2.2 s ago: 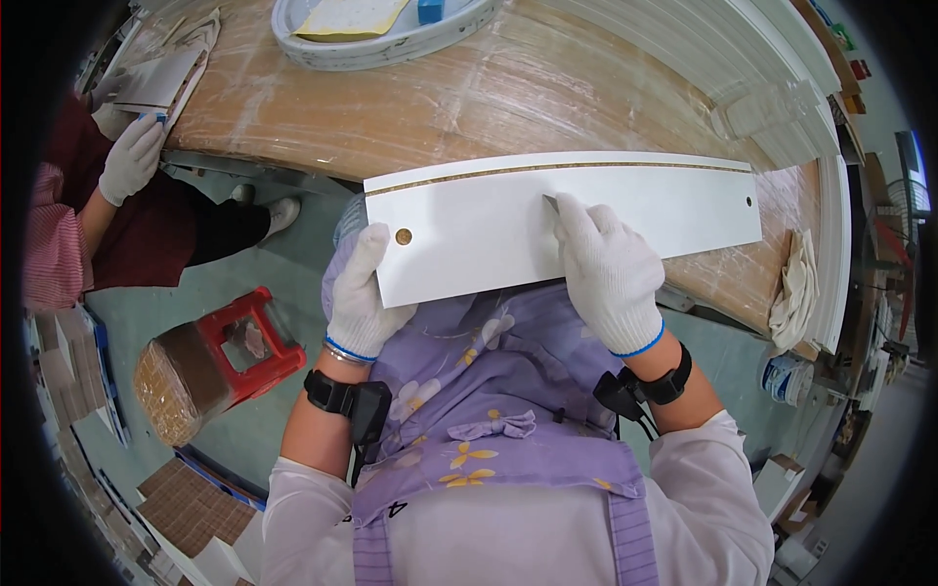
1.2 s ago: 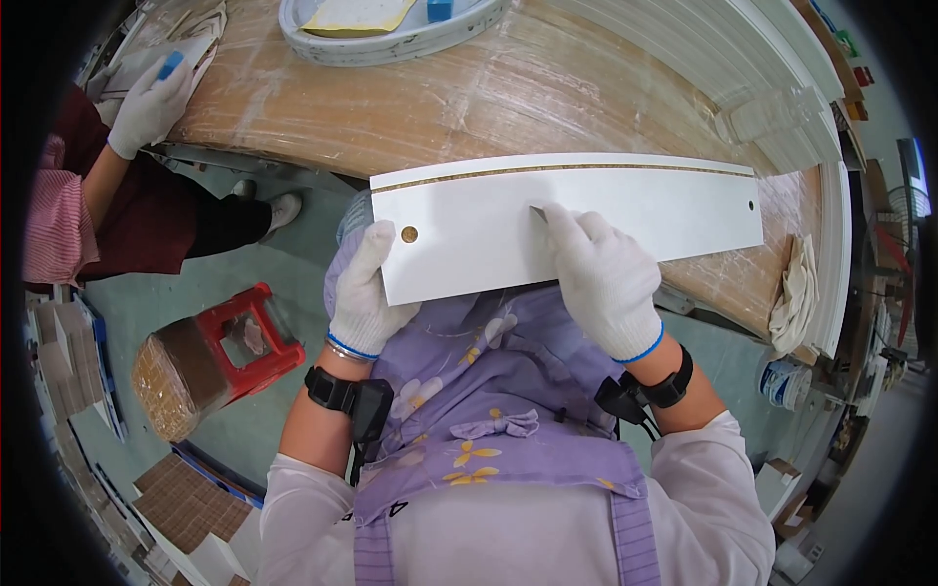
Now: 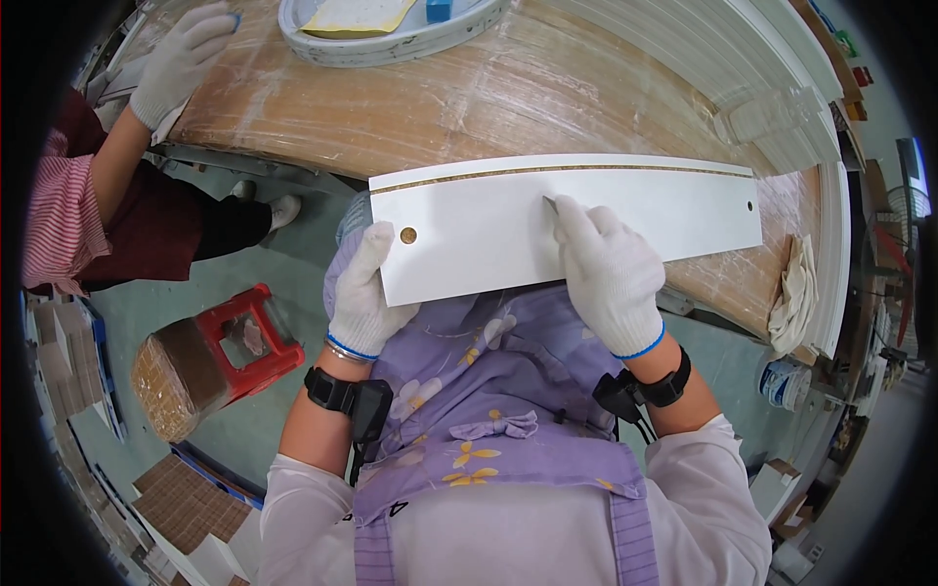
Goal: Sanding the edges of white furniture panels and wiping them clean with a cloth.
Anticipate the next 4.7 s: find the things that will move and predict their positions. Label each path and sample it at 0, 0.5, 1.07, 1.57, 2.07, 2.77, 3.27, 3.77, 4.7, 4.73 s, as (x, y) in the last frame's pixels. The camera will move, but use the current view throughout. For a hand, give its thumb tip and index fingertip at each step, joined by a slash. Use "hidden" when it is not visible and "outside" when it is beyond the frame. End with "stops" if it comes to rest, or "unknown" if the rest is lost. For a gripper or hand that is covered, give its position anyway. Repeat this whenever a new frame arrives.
white grooved furniture panel: (577, 220) (578, 220) (588, 218) (594, 218) (598, 212) (598, 202) (852, 202) (882, 300) (842, 254) (842, 255)
small metal scraper blade: (550, 204) (540, 219) (549, 205) hidden hidden (774, 215) (776, 229) stops
left hand: (377, 227)/(415, 204) (378, 227)/(417, 203) (376, 226)/(409, 201) (357, 219)/(413, 200) (342, 211)/(414, 193) (373, 224)/(396, 208) (809, 285)/(805, 280) (810, 399)/(806, 382) (685, 232)/(678, 225) (685, 233)/(678, 226)
right hand: (571, 241)/(556, 208) (574, 249)/(559, 219) (587, 236)/(573, 197) (473, 280)/(470, 266) (467, 271)/(454, 246) (786, 240)/(789, 233) (685, 404)/(784, 309) (824, 398)/(836, 376) (842, 347)/(839, 333) (843, 345)/(840, 331)

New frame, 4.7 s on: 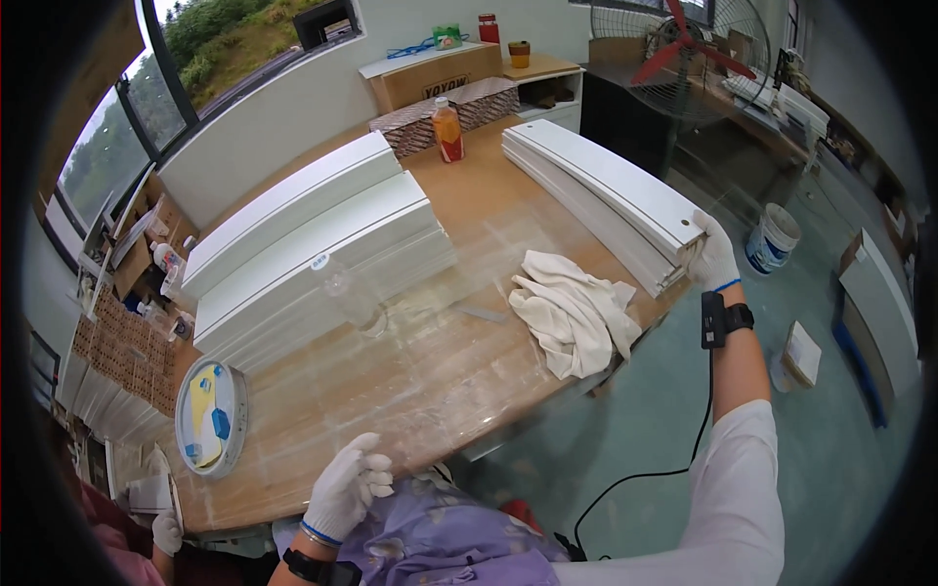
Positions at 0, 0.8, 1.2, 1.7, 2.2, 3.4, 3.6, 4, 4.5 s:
white grooved furniture panel: (613, 170) (593, 174) stops
white grooved furniture panel: (300, 243) (300, 243) (292, 253) (255, 254) (303, 416) (353, 491) (366, 478) (333, 505) (367, 477)
cream wiping cloth: (572, 311) (572, 311) (572, 311) (572, 311) (572, 311) (456, 357) (312, 508) (374, 445) (381, 489)
left hand: (354, 454)/(372, 440) (326, 442)/(340, 425) (208, 352)/(190, 342) (145, 319)/(156, 313) (177, 531)/(185, 507) (291, 535)/(311, 516) (290, 535)/(312, 514) (278, 538)/(310, 514) (306, 539)/(310, 524)
right hand: (696, 215)/(682, 213) (661, 224)/(668, 215) (439, 198)/(454, 188) (430, 207)/(444, 204) (535, 253)/(531, 244) (436, 360)/(434, 335) (310, 515)/(291, 489) (344, 449)/(339, 436) (387, 515)/(355, 504)

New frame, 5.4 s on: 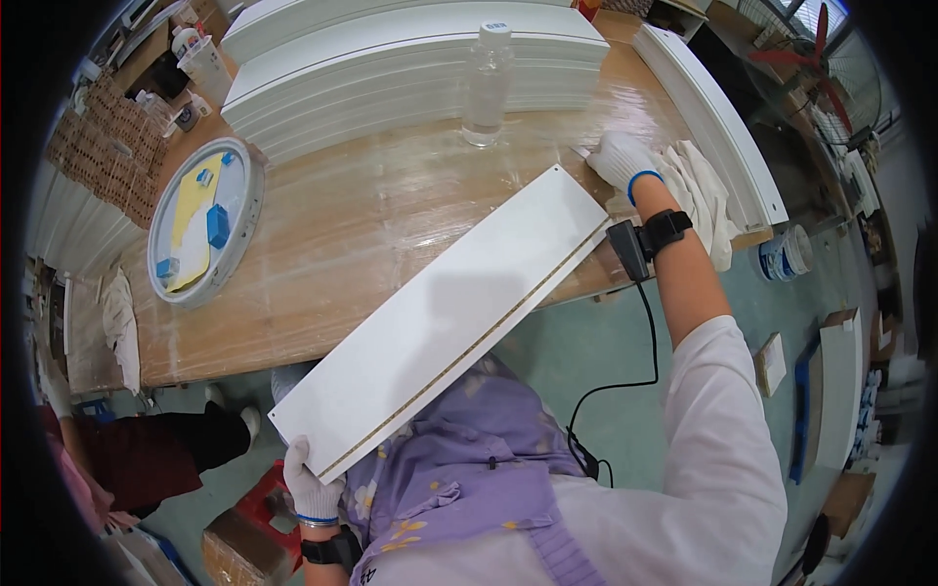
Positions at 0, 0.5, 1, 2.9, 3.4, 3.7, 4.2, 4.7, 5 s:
white grooved furniture panel: (451, 315) (451, 318) (442, 326) (431, 326) (414, 343) (405, 344) (410, 326) (436, 297) (447, 287)
small metal scraper blade: (583, 152) (591, 153) (551, 173) (492, 208) (395, 279) (355, 295) (426, 266) (366, 354) (622, 169)
left hand: (298, 442)/(309, 418) (303, 441)/(316, 419) (307, 445)/(319, 422) (341, 433)/(347, 391) (348, 447)/(356, 388) (344, 441)/(354, 391) (278, 414)/(338, 385) (295, 417)/(324, 391) (314, 423)/(323, 412)
right hand: (586, 156)/(602, 160) (592, 162)/(606, 165) (558, 194)/(558, 183) (473, 248)/(474, 227) (404, 313)/(394, 293) (366, 332)/(353, 311) (431, 308)/(415, 273) (411, 365)/(377, 345) (623, 180)/(623, 171)

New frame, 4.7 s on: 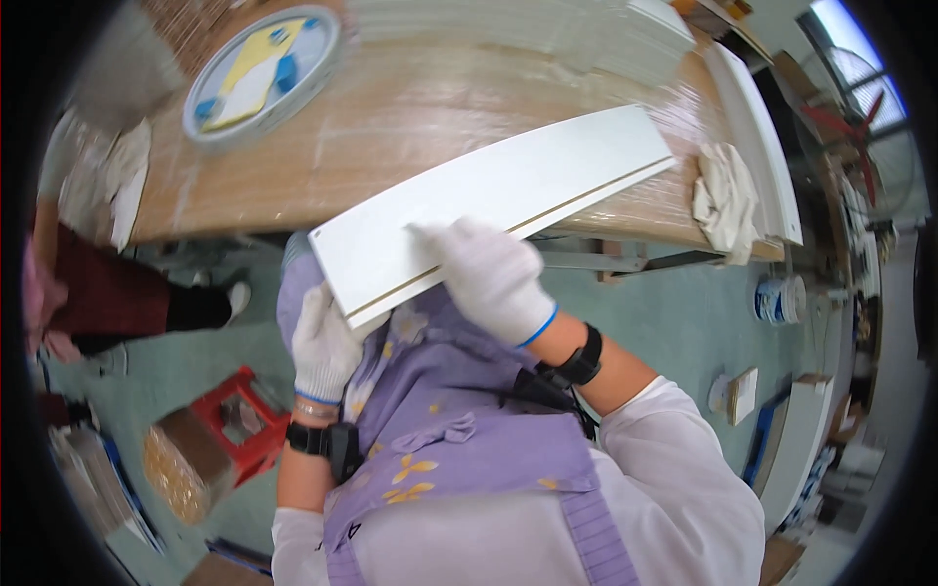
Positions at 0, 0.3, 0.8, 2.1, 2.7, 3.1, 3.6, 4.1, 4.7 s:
small metal scraper blade: (416, 230) (679, 151) (672, 169) (663, 178) (667, 176) (668, 172) (668, 171) (684, 166) (687, 174)
left hand: (307, 287)/(349, 267) (325, 301)/(336, 293) (316, 292)/(287, 254) (345, 287)/(336, 247) (344, 288)/(336, 247) unknown
right hand: (461, 252)/(434, 221) (678, 160)/(679, 154) (679, 189)/(682, 177) (670, 200)/(669, 183) (676, 196)/(675, 180) (678, 194)/(677, 179) (677, 194)/(677, 178) (685, 188)/(683, 173) (686, 187)/(689, 180)

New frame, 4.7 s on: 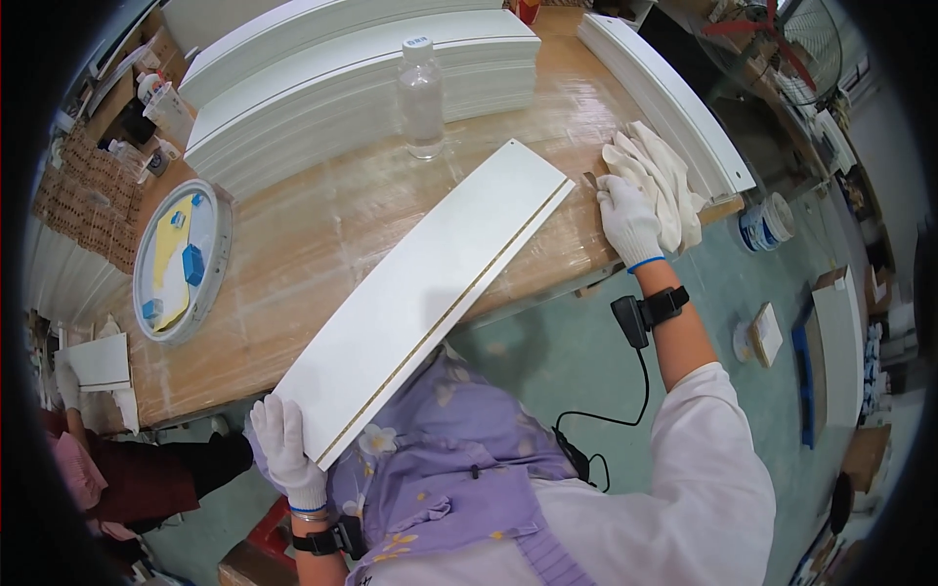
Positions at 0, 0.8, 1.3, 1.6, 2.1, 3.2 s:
white grooved furniture panel: (418, 293) (422, 298) (399, 288) (404, 315) (407, 338) (400, 316)
small metal scraper blade: (591, 180) (607, 155) (618, 136) (346, 379) hidden (552, 163)
left hand: (312, 431)/(289, 404) (313, 434)/(292, 408) (309, 454)/(290, 429) (286, 447)/(303, 427) (293, 468)/(303, 452) (283, 443)/(292, 422)
right hand: (594, 195)/(595, 185) (442, 262)/(426, 248) (616, 159)/(618, 154) (400, 369)/(384, 360) (484, 194)/(482, 185) (554, 172)/(560, 167)

